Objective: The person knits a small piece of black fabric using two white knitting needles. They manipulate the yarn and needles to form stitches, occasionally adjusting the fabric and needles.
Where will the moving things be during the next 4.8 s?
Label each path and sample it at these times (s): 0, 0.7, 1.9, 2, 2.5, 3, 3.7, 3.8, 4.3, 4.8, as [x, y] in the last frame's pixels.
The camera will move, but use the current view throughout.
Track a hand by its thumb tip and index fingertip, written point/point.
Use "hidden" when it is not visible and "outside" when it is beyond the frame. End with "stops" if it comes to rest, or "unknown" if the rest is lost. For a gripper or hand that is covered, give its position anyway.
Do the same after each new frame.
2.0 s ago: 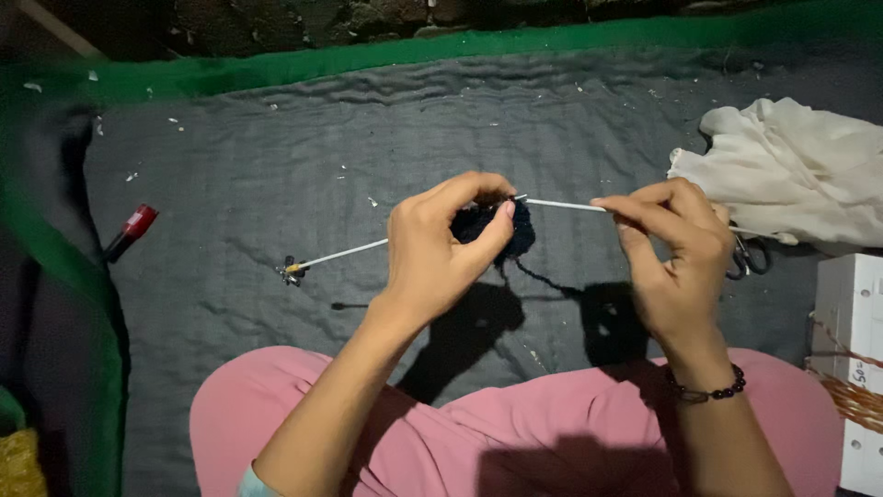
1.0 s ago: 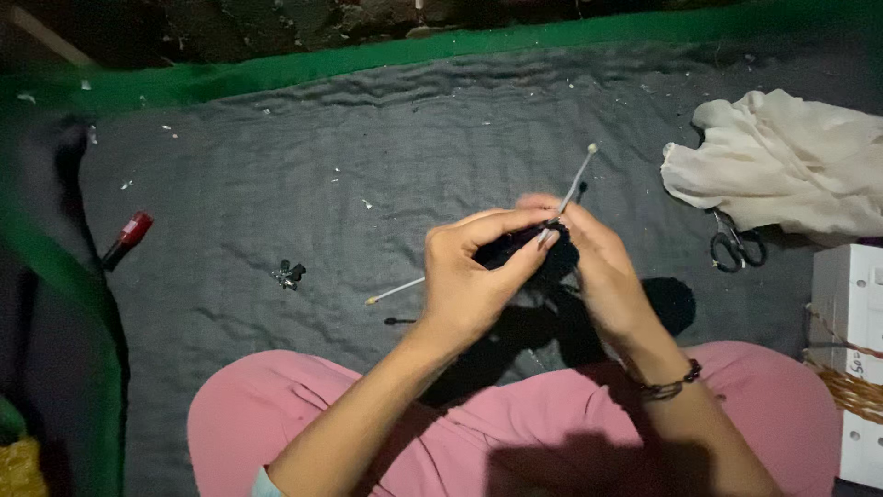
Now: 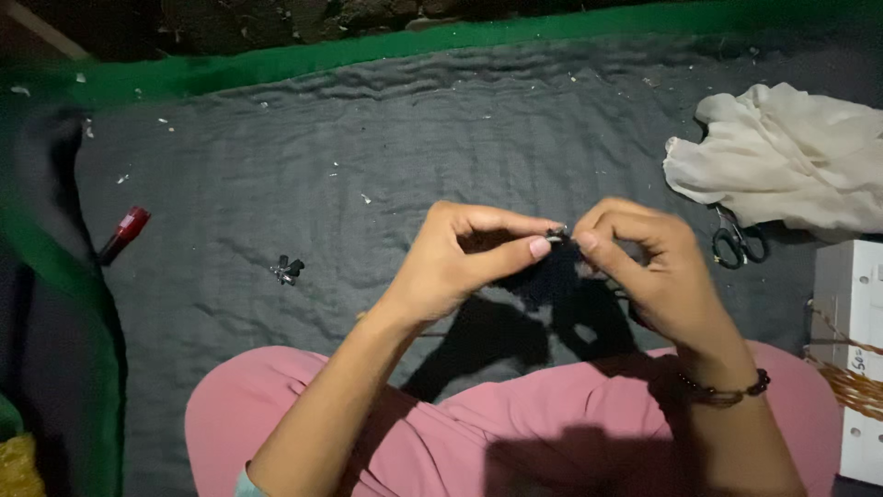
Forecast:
white knitting needle: [555, 239] [407, 264] [398, 282] [404, 267] [417, 289] [414, 296] [412, 288] [412, 288] [557, 238] [412, 255]
white knitting needle: [570, 235] [561, 230] [683, 239] [683, 238] [584, 231] [532, 207] [517, 156] [519, 154] [579, 237] [537, 227]
black knitted fabric: [541, 272] [523, 258] [540, 266] [540, 266] [553, 271] [543, 252] [532, 239] [533, 240] [549, 271] [533, 262]
left hand: [536, 248]/[552, 233] [547, 233]/[532, 231] [538, 240]/[550, 228] [536, 246]/[543, 232] [557, 253]/[563, 228] [540, 238]/[537, 219] [534, 233]/[526, 222] [533, 234]/[529, 222] [538, 245]/[551, 238] [547, 235]/[522, 236]
right hand: [580, 244]/[589, 267] [576, 221]/[576, 256] [606, 225]/[623, 250] [603, 228]/[618, 250] [602, 229]/[609, 251] [589, 225]/[597, 254] [541, 287]/[555, 287] [526, 289]/[554, 297] [591, 236]/[602, 259] [571, 235]/[571, 266]

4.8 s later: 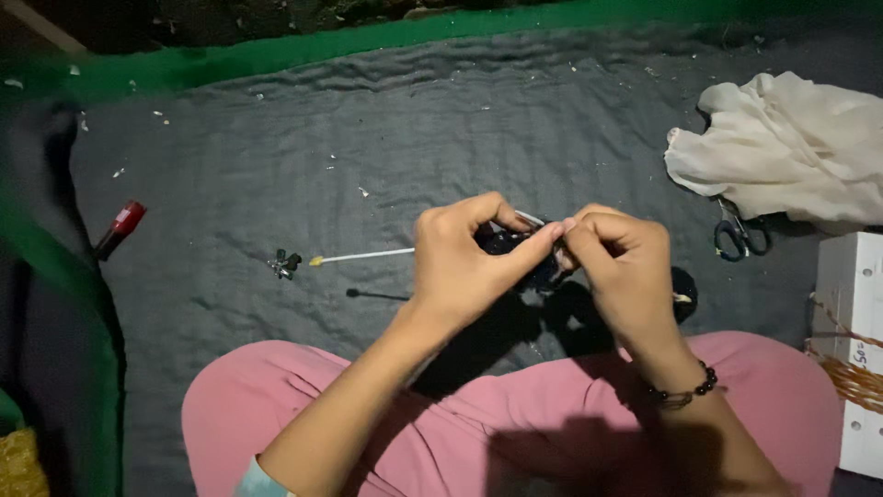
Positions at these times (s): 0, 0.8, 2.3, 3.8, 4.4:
white knitting needle: [408, 251] [408, 273] [408, 295] [399, 282] [402, 287]
white knitting needle: [535, 221] [714, 238] [549, 201] [543, 195] [576, 207]
black knitted fabric: [531, 257] [547, 272] [540, 234] [544, 233] [538, 222]
left hand: [545, 229]/[520, 231] [547, 252]/[552, 234] [538, 221]/[526, 204] [531, 220]/[531, 204] [525, 211]/[522, 202]
right hand: [570, 229]/[570, 260] [583, 232]/[605, 255] [576, 213]/[577, 242] [584, 218]/[593, 231] [587, 213]/[598, 227]

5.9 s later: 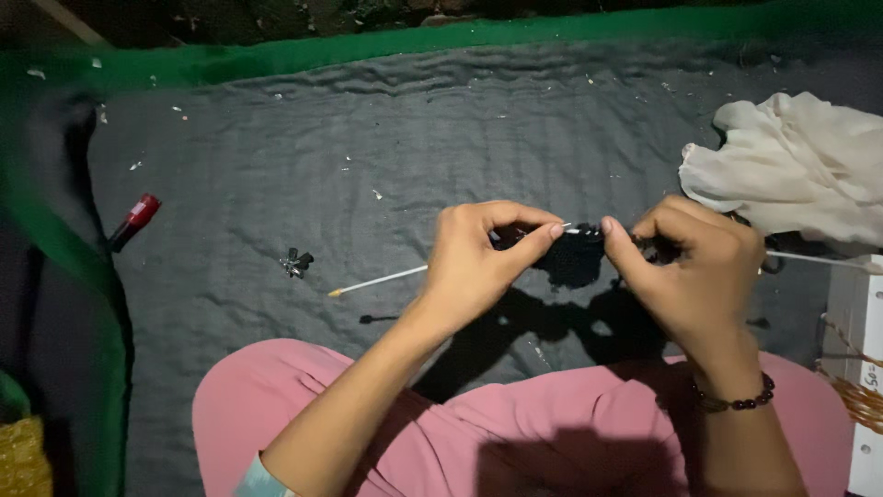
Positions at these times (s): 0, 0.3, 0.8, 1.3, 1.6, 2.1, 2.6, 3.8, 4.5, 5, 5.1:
white knitting needle: [419, 269] [426, 265] [429, 261] [428, 287] [425, 286] [359, 325] [427, 254] [424, 262] [415, 292] [427, 282] [421, 284]
white knitting needle: [767, 253] [756, 258] [763, 256] [597, 216] [527, 173] [590, 223] [563, 212] [743, 252] [556, 197] [513, 175] [562, 195]
black knitted fabric: [568, 257] [570, 257] [571, 257] [572, 243] [557, 228] [570, 254] [549, 238] [576, 266] [574, 235] [552, 218] [576, 236]
left hand: [554, 232]/[556, 224] [557, 236]/[560, 220] [561, 235]/[565, 220] [556, 233]/[558, 209] [548, 223]/[549, 200] [557, 239]/[567, 229] [570, 226]/[545, 221] [565, 252]/[568, 234] [557, 224]/[558, 209] [551, 228]/[544, 210] [562, 235]/[560, 220]
right hand: [612, 223]/[641, 245] [606, 225]/[626, 246] [609, 224]/[638, 248] [625, 213]/[630, 227] [581, 246]/[595, 257] [601, 229]/[609, 237] [588, 226]/[592, 252] [605, 227]/[629, 253] [629, 209]/[634, 233] [570, 250]/[583, 260] [612, 215]/[618, 231]

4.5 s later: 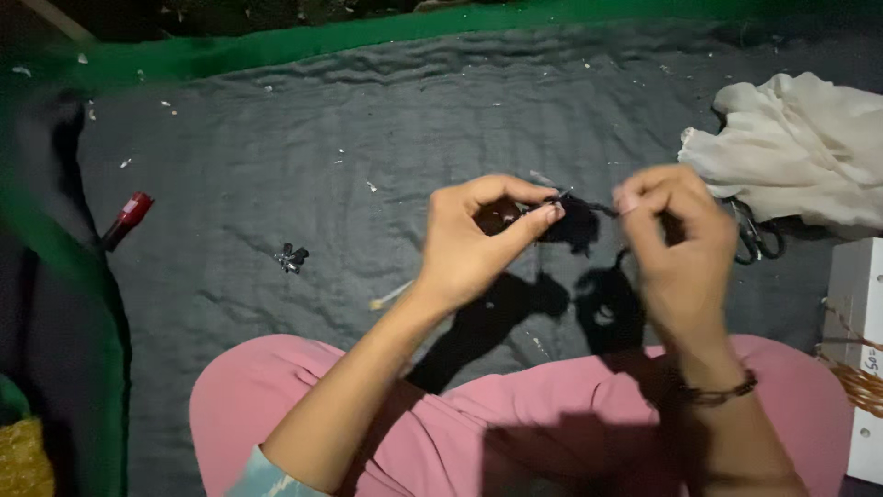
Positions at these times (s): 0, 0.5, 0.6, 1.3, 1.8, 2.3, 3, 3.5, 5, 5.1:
white knitting needle: [407, 287] [419, 276] [413, 279] [420, 277] [431, 269] [358, 323] [409, 261] [423, 290] [408, 242] [417, 246]
white knitting needle: [549, 186] [504, 165] [555, 185] [708, 284] [569, 210] [581, 214] [745, 245] [615, 188] [541, 218] [540, 220]
black knitted fabric: [568, 225] [545, 209] [570, 226] [556, 221] [550, 237] [572, 247] [567, 253] [586, 233] [541, 236] [540, 236]
left hand: [551, 214]/[552, 199] [545, 219]/[537, 200] [556, 226]/[553, 210] [543, 204]/[535, 191] [574, 228]/[552, 217] [544, 230]/[549, 227] [543, 238]/[547, 219] [554, 233]/[559, 215] [554, 233]/[529, 231] [552, 231]/[531, 225]
right hand: [624, 197]/[630, 221] [564, 240]/[579, 250] [607, 203]/[613, 220] [582, 200]/[596, 221] [592, 207]/[600, 230] [611, 211]/[625, 235] [599, 218]/[620, 239] [615, 194]/[620, 225] [575, 213]/[590, 248] [579, 216]/[601, 251]

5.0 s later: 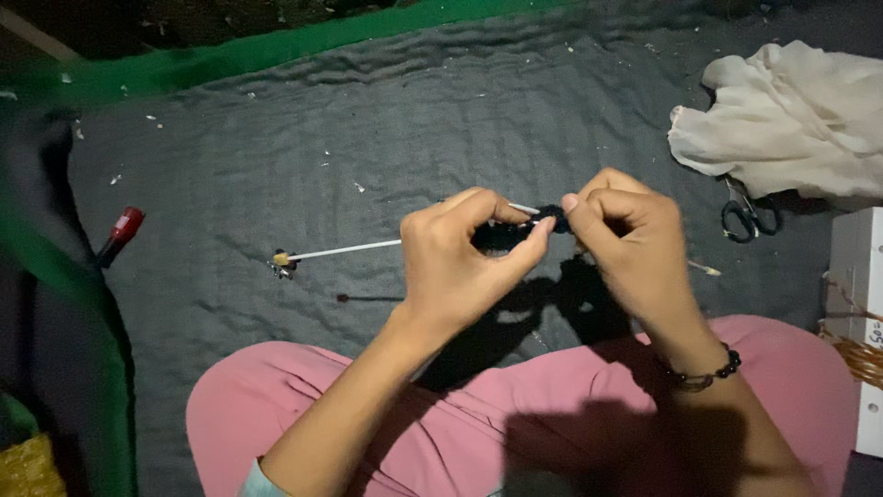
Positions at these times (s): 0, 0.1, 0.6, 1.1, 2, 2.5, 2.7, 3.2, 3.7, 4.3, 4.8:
white knitting needle: [395, 243] [404, 246] [525, 210] [398, 256] [553, 220] [537, 221] [373, 316] [398, 290] [387, 287] [414, 284] [399, 272]
white knitting needle: [531, 210] [531, 212] [748, 223] [748, 221] [575, 215] [566, 210] [584, 201] [553, 197] [753, 227] [579, 229] [561, 180]
black knitted fabric: [531, 229] [530, 229] [558, 234] [557, 245] [573, 247] [565, 240] [552, 225] [560, 230] [560, 240] [583, 255] [549, 216]
left hand: [542, 226]/[517, 225] [540, 223]/[519, 219] [522, 218]/[532, 210] [532, 230]/[537, 215] [543, 231]/[554, 214] [526, 228]/[542, 213] [523, 218]/[520, 204] [532, 209]/[523, 212] [524, 217]/[528, 206] [566, 251]/[567, 228] [530, 214]/[530, 192]
right hand: [566, 203]/[583, 238] [571, 206]/[594, 241] [601, 193]/[628, 221] [587, 200]/[620, 224] [594, 206]/[603, 238] [588, 208]/[602, 225] [573, 205]/[595, 210] [584, 200]/[595, 234] [585, 201]/[619, 220] [604, 187]/[611, 226] [580, 197]/[585, 213]

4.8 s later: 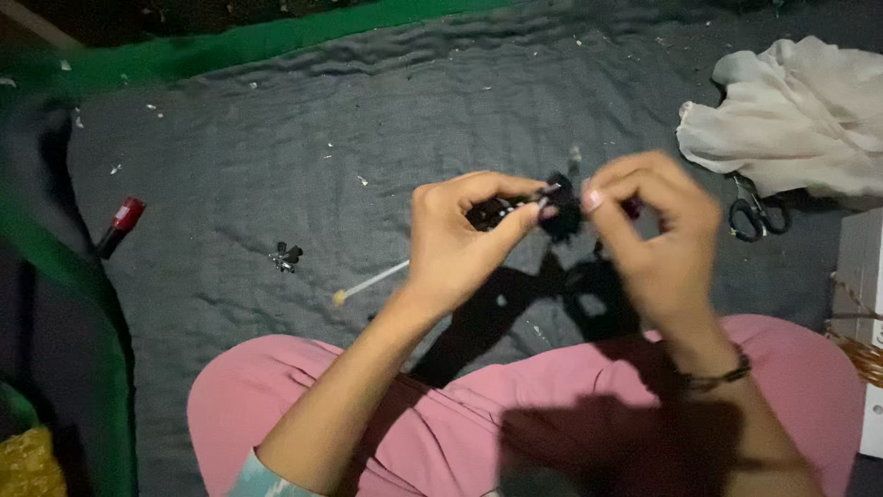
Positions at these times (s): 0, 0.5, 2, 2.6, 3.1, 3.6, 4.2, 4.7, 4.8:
white knitting needle: [404, 265] [362, 289] [413, 278] [489, 248] [402, 294] [383, 280] [386, 272] [423, 269] [404, 290]
white knitting needle: [570, 173] [574, 198] [604, 192] [587, 200] [569, 187] [567, 191] [764, 217] [588, 214] [589, 194]
black knitted fabric: [557, 210] [567, 226] [585, 222] [573, 235] [562, 210] [574, 223] [576, 227] [591, 254] [596, 229]
left hand: [538, 207]/[538, 185] [536, 206]/[542, 195] [559, 214]/[558, 190] [536, 208]/[565, 209] [528, 193]/[521, 184] [543, 199]/[549, 198] [535, 209]/[537, 204] [570, 234]/[580, 212] [564, 218]/[567, 199]
right hand: [590, 190]/[595, 207] [595, 203]/[607, 219] [640, 171]/[633, 201] [592, 211]/[599, 244] [582, 190]/[590, 202] [606, 194]/[617, 225] [605, 192]/[632, 213] [589, 197]/[609, 222] [620, 180]/[618, 200]

